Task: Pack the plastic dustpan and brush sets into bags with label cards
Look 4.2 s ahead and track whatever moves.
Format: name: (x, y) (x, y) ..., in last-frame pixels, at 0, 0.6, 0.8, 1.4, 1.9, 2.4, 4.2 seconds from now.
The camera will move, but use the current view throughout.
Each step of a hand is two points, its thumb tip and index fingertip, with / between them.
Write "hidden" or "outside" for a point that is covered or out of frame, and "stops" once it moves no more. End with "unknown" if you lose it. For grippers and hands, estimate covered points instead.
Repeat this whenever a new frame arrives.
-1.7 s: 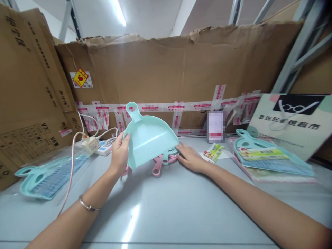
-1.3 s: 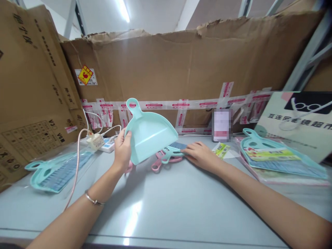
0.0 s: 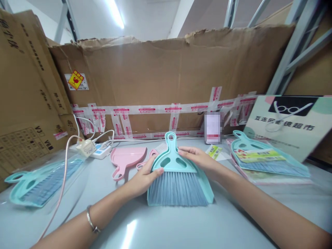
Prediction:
teal plastic dustpan: (178, 178) (184, 186) (182, 187) (179, 190) (173, 180) (157, 156) (174, 151)
teal hand brush: (175, 173) (181, 178) (180, 180) (176, 183) (170, 175) (154, 154) (170, 146)
yellow-green label card: (214, 151) (214, 151) (214, 151) (214, 151) (190, 146) (168, 142) (187, 149)
left hand: (164, 168)/(165, 155) (168, 173)/(170, 163) (169, 173)/(169, 164) (166, 174)/(165, 168) (163, 167)/(161, 161) (152, 153)/(151, 150) (55, 154)/(54, 162)
right hand: (176, 152)/(170, 153) (175, 156)/(176, 161) (174, 156)/(177, 162) (187, 154)/(185, 156) (209, 159)/(210, 160) (171, 162)/(163, 150) (184, 146)/(184, 143)

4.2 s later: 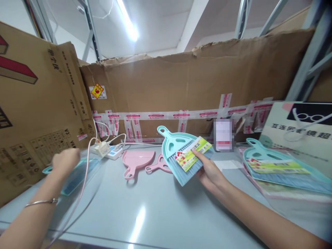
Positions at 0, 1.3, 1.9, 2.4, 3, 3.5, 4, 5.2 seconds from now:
teal plastic dustpan: (182, 155) (186, 171) (184, 175) (183, 168) (184, 158) (179, 162) (173, 163) (175, 145)
teal hand brush: (177, 150) (180, 167) (177, 170) (177, 162) (180, 152) (176, 155) (171, 158) (174, 139)
yellow-green label card: (193, 154) (193, 162) (189, 166) (191, 164) (193, 161) (183, 167) (175, 160) (176, 144)
clear plastic bag: (78, 176) (147, 153) (153, 161) (156, 151) (172, 145) (174, 152) (173, 161) (175, 146)
left hand: (81, 152)/(80, 158) (156, 165)/(159, 169) (145, 155)/(149, 156) (158, 165)/(164, 166) (156, 154)/(149, 147) (171, 168)/(163, 153) (164, 159)/(166, 161) (160, 160)/(159, 159)
right hand: (191, 151)/(191, 148) (190, 158)/(188, 158) (186, 161)/(184, 162) (188, 160)/(187, 158) (194, 157)/(192, 156) (197, 155)/(203, 153) (191, 165)/(189, 161) (200, 163)/(194, 145)

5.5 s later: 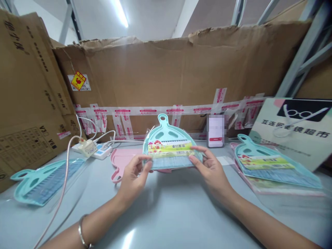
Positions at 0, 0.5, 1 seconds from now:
teal plastic dustpan: (170, 146) (188, 149) hidden
teal hand brush: (168, 140) (185, 143) hidden
yellow-green label card: (171, 147) (190, 152) hidden
clear plastic bag: (170, 148) (188, 151) hidden
left hand: (151, 162)/(149, 160) (156, 168)/(151, 159) (154, 163)/(151, 156)
right hand: (189, 156)/(192, 146) (211, 158)/(209, 152) unknown

